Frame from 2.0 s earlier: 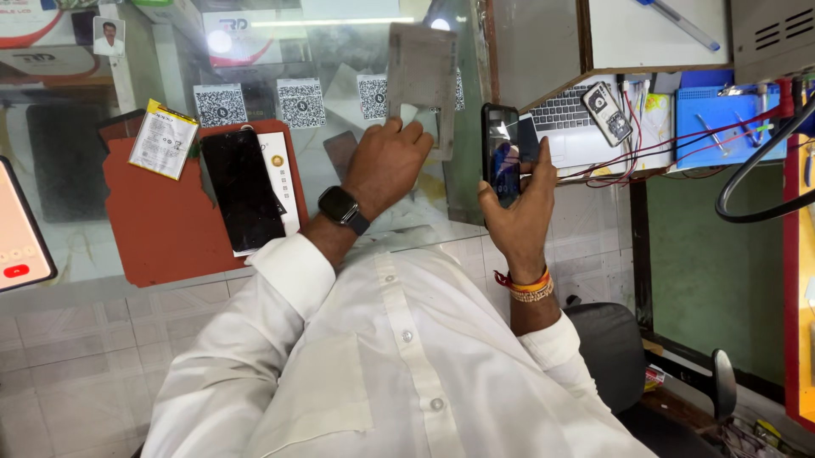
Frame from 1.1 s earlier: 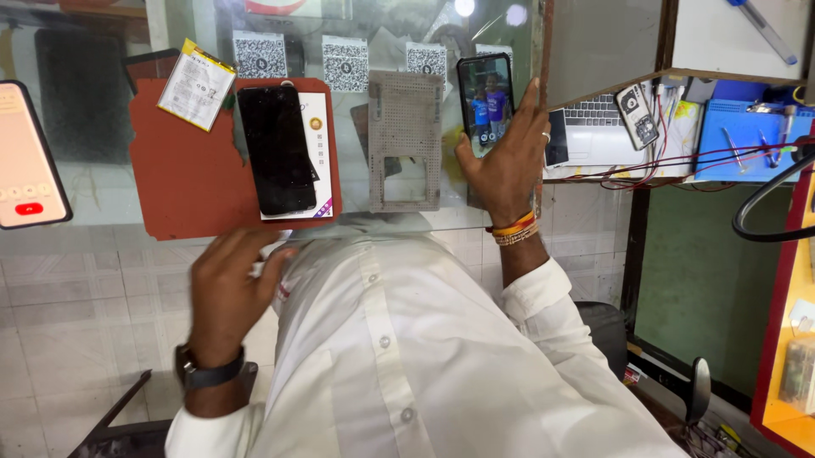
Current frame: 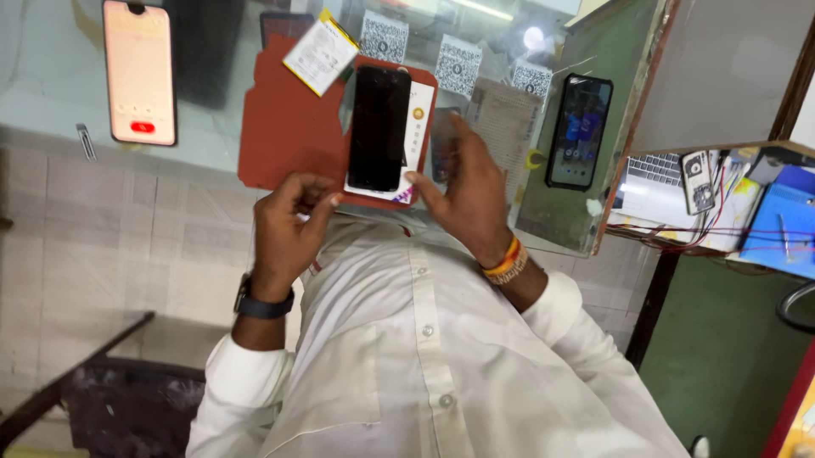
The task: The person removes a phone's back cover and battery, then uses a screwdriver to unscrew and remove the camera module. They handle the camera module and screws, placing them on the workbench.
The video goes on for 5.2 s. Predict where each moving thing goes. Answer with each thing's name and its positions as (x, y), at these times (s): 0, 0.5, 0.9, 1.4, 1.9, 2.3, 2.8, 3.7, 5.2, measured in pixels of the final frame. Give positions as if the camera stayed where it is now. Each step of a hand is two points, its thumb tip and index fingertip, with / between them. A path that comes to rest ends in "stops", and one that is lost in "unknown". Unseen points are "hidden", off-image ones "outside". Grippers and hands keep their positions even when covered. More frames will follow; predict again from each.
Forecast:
phone with exposed battery: (378, 129) (378, 129) (375, 119) (434, 155) (448, 169) (401, 164) (388, 158) (375, 123) hidden
white and purple product box: (405, 142) (405, 142) (405, 142) (383, 136) (378, 131) outside outside outside hidden
left hand: (336, 196)/(327, 189) (276, 147)/(263, 115) (308, 156)/(302, 125) (343, 168)/(354, 133) (353, 152)/(359, 136) outside outside (225, 98)/(192, 37) (532, 288)/(519, 284)
right hand: (411, 179)/(456, 121) (327, 135)/(408, 82) (344, 130)/(413, 86) (422, 156)/(441, 126) (461, 178)/(442, 155) (432, 165)/(399, 158) (395, 153)/(402, 142) (460, 206)/(453, 226) outside

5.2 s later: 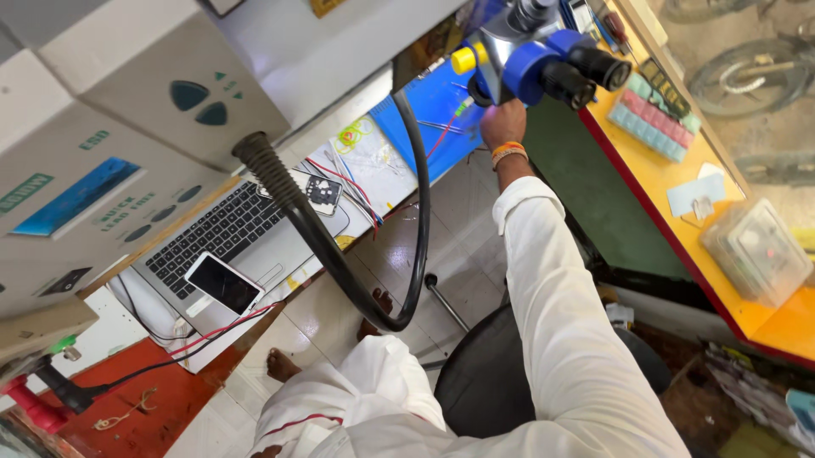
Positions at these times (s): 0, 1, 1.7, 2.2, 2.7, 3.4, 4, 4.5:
blue and black screwdriver: hidden (345, 346) (381, 331) (384, 330) (377, 346) (376, 361) stops
blue and white microscope: (528, 57) (528, 57) (480, 74) (441, 97) stops
left hand: (301, 421)/(297, 420) (355, 343)/(370, 348) (392, 331)/(383, 336) (392, 330)/(385, 330) (385, 347)/(378, 344) (384, 362)/(375, 360) stops
right hand: (492, 88)/(492, 75) (380, 369)/(384, 364) (483, 152)/(509, 89) (469, 114)/(474, 105) (465, 97)/(467, 95) (458, 67)/(461, 63) (454, 71)/(457, 69) (457, 83)/(460, 79)

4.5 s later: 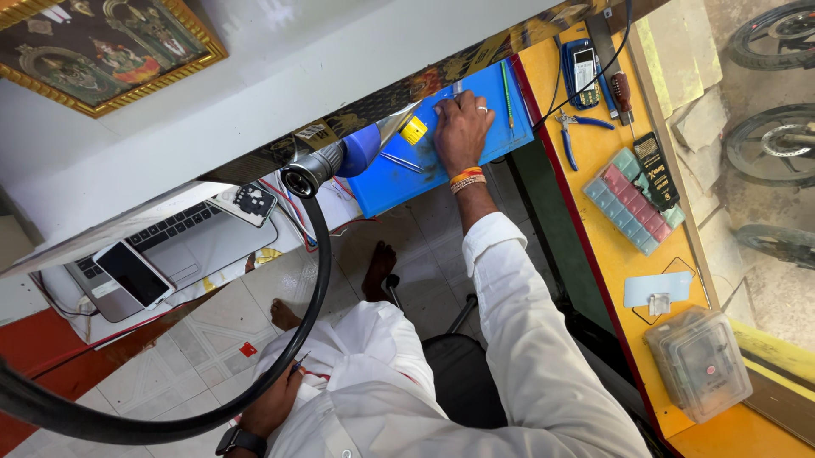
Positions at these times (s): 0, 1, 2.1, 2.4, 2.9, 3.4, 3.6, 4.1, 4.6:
right hand: (434, 102)/(438, 97) (444, 93)/(450, 89) (445, 101)/(449, 99) (494, 39)/(497, 39) (478, 39)/(483, 46) (440, 94)/(449, 89) (440, 96)/(448, 97) (427, 112)/(431, 111) (432, 123)/(437, 120)

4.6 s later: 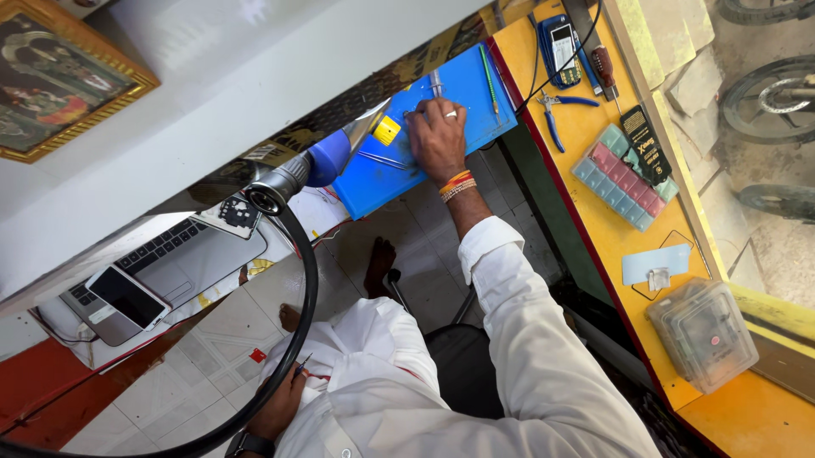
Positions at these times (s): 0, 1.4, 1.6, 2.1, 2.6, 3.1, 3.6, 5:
blue and black screwdriver: (299, 369) (296, 363) (282, 382) outside outside outside outside outside
small camera module part: hidden (433, 216) (400, 272) outside outside outside outside outside
left hand: (307, 371)/(301, 363) (305, 366)/(297, 358) (288, 384)/(283, 385) outside outside outside outside outside
right hand: (406, 120)/(410, 117) (435, 210)/(435, 210) (404, 266)/(403, 264) outside outside outside outside outside

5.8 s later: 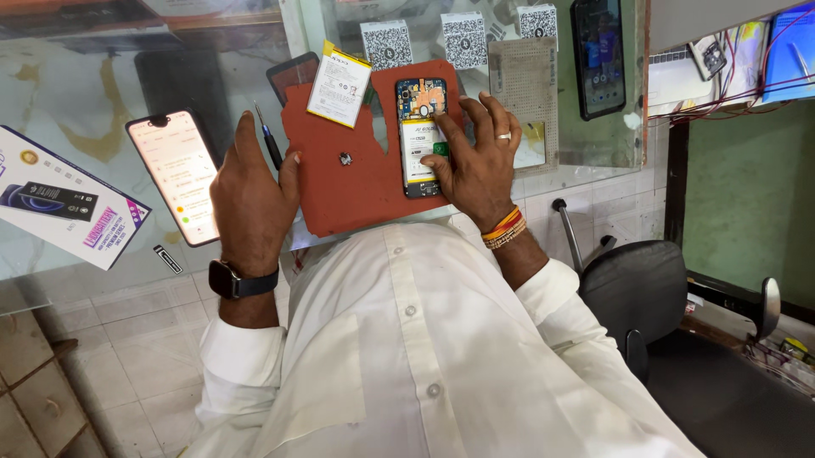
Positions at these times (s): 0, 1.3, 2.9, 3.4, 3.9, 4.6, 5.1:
white phone back cover: (708, 56) (708, 56) hidden hidden (720, 79) (657, 236) (573, 174)
black motherboard cover: (713, 60) (713, 60) hidden hidden (706, 85) (645, 257) (569, 200)
left hand: (295, 153)/(247, 113) (169, 224)/(173, 218) unknown
right hand: (418, 157)/(439, 116) (563, 139)/(572, 136) (710, 55)/(744, 35) (723, 48)/(764, 21) (702, 84)/(733, 67) (630, 258)/(667, 257) (549, 220)/(599, 195)

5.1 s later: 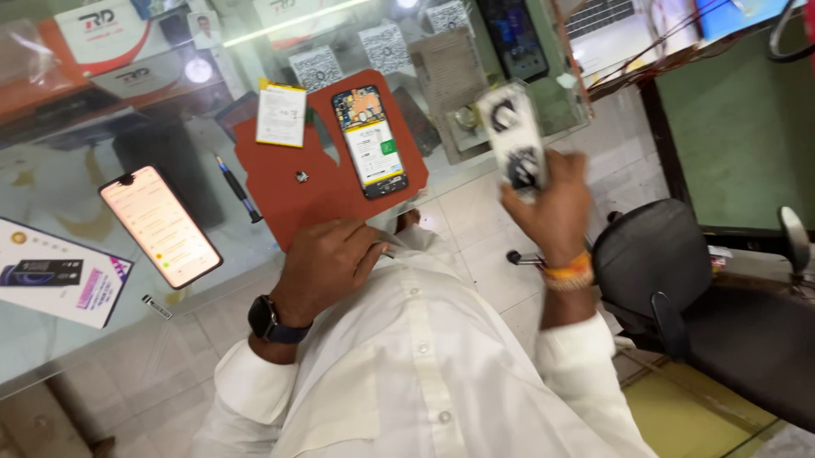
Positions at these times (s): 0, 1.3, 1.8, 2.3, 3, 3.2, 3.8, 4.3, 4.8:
white phone back cover: (513, 140) (437, 68) stops
black motherboard cover: (523, 168) (462, 76) (343, 136) (272, 166) (252, 157) (232, 171) (386, 91) (349, 87) (342, 96)
left hand: (380, 247)/(369, 243) (385, 200)/(372, 191) (361, 167)/(379, 156) (288, 196)/(299, 186) (275, 191)/(277, 173) (271, 201)/(268, 182) (351, 187)/(336, 158) (370, 196)/(368, 183) (367, 195)/(366, 188)
right hand: (506, 189)/(545, 154) (461, 92)/(461, 70) (371, 189)/(365, 163) (381, 151)/(385, 121) (371, 164)/(368, 121) (369, 157)/(363, 116) (414, 104)/(415, 85) (377, 96)/(378, 81) (375, 103)/(375, 88)

